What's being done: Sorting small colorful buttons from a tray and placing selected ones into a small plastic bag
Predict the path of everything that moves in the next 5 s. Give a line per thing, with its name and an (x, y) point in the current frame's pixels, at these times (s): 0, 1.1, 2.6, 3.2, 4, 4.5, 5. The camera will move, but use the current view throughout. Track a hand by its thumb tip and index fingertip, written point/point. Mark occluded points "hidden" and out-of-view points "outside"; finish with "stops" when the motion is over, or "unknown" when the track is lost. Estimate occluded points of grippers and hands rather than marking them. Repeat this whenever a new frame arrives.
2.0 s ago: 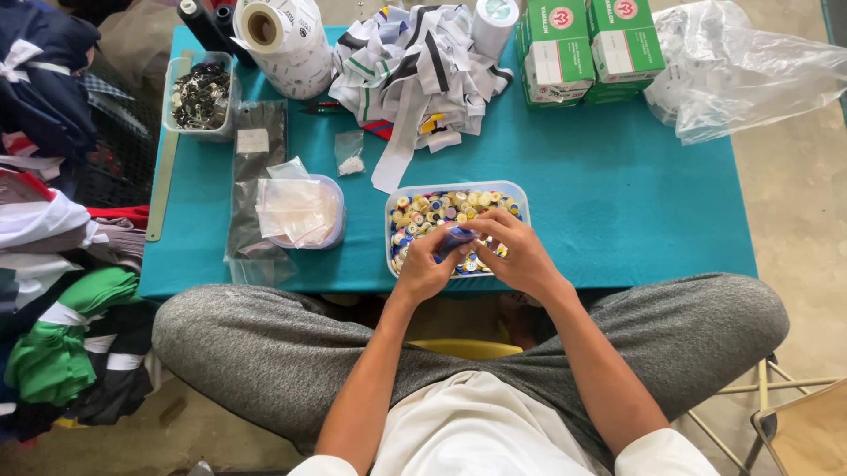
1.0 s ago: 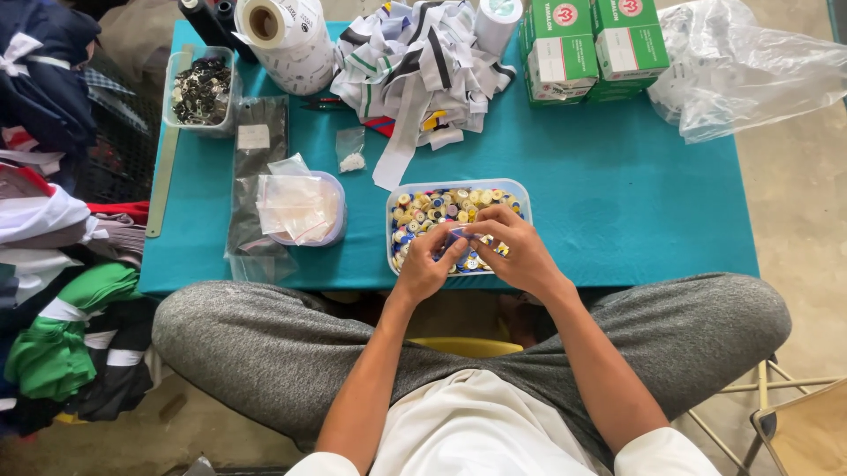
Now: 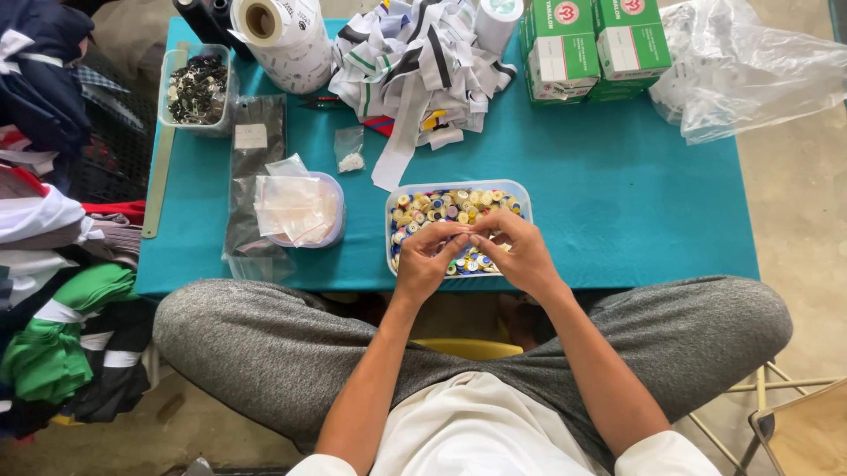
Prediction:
small bag of blue buttons: (462, 241) (465, 196) (380, 139) stops
small clear zip bag: hidden hidden hidden hidden (286, 206) (419, 219) (462, 230)
left hand: (470, 233)/(469, 226) (441, 219)/(435, 199) (447, 221)/(449, 211) (430, 212)/(431, 206) (269, 195)/(258, 195) (402, 208)/(398, 192) (472, 214)/(476, 205)
right hand: (472, 237)/(474, 228) (484, 191)/(476, 189) (400, 123)/(385, 106) (471, 234)/(460, 218) (482, 249)/(475, 236) (472, 235)/(466, 211) (473, 222)/(471, 211)

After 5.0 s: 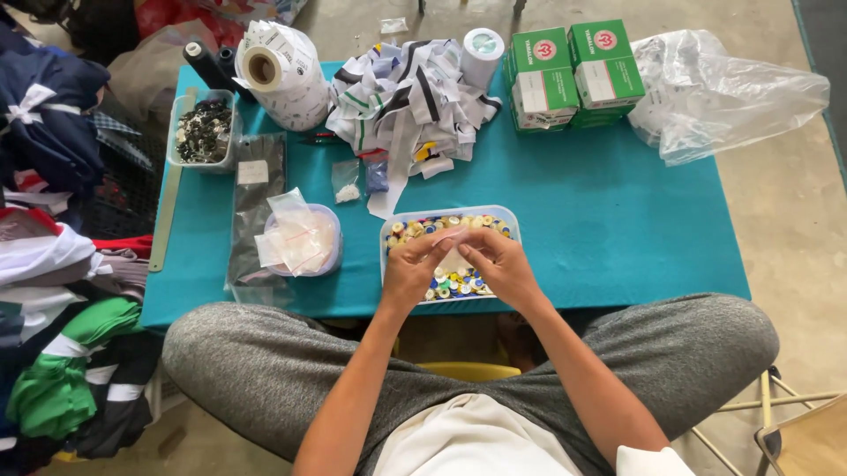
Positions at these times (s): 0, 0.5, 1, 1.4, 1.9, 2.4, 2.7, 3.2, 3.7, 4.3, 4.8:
small clear zip bag: (450, 255) (443, 258) (445, 268) (442, 272) (442, 266) (449, 244) (446, 257) (429, 246) (440, 254) stops
left hand: (457, 239)/(462, 231) (452, 262)/(448, 256) (460, 285)/(460, 247) (458, 281)/(456, 252) (460, 276)/(463, 253) (427, 266)/(427, 228) (458, 270)/(459, 235) (454, 255)/(441, 220) (461, 266)/(450, 233) stops
right hand: (460, 247)/(458, 237) (452, 266)/(444, 260) (461, 276)/(454, 275) (469, 278)/(447, 265) (462, 280)/(442, 262) (486, 268)/(463, 238) (469, 270)/(442, 243) (479, 272)/(472, 262) (480, 268)/(474, 258) (480, 269)/(471, 254) (478, 267)/(470, 262)

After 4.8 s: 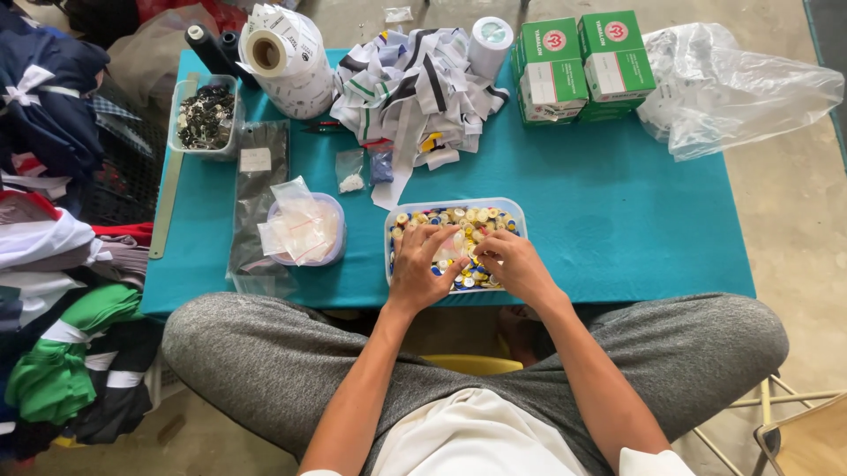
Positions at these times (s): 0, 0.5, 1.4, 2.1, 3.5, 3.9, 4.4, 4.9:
small clear zip bag: (449, 247) (448, 248) (452, 252) (435, 244) (464, 236) (462, 231) (457, 233) (447, 252)
small blue button: hidden (481, 242) (455, 248) hidden (440, 240) (440, 234) (436, 229) hidden
left hand: (466, 261)/(459, 226) (467, 261)/(460, 229) (471, 263)/(463, 232) (460, 246)/(445, 218) (454, 249)/(447, 221) (446, 242)/(438, 215) (432, 232)/(427, 218) (468, 259)/(456, 223)
right hand: (483, 258)/(476, 253) (481, 245)/(475, 232) (480, 240)/(472, 232) (483, 247)/(480, 237) (486, 239)/(485, 235) (486, 236)/(487, 232) (482, 238)/(481, 232) (465, 256)/(454, 251)

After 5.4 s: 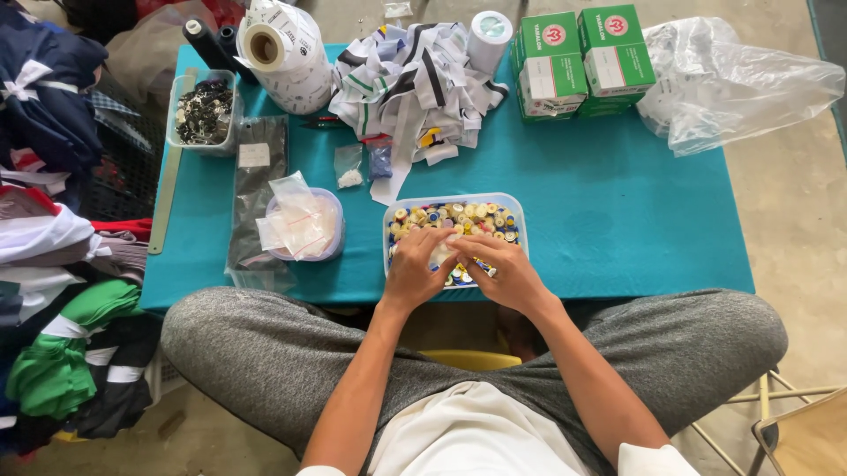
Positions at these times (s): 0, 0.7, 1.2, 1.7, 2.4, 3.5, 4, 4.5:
small clear zip bag: (443, 251) (434, 246) (435, 244) (435, 244) (438, 245) (430, 236) (420, 232) (427, 234)
left hand: (465, 254)/(460, 231) (457, 246)/(444, 214) (457, 246)/(444, 214) (458, 247)/(446, 216) (459, 246)/(448, 217) (451, 238)/(444, 214) (435, 226)/(424, 206) (446, 232)/(437, 210)
right hand: (463, 256)/(447, 244) (471, 257)/(462, 245) (481, 237)/(473, 222) (475, 240)/(473, 222) (471, 257)/(469, 251) (476, 228)/(471, 221) (456, 260)/(453, 247) (464, 247)/(461, 241)

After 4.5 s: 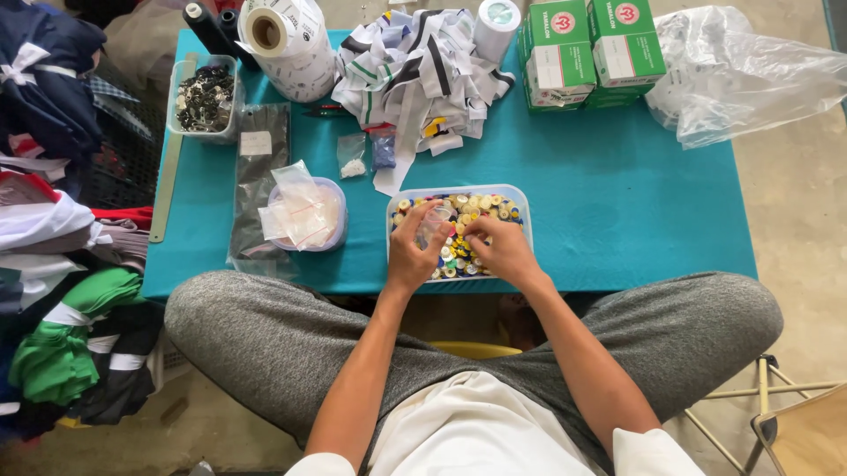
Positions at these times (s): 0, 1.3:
small clear zip bag: (431, 226) (469, 219)
right hand: (469, 239)/(465, 233) (493, 219)/(488, 212)

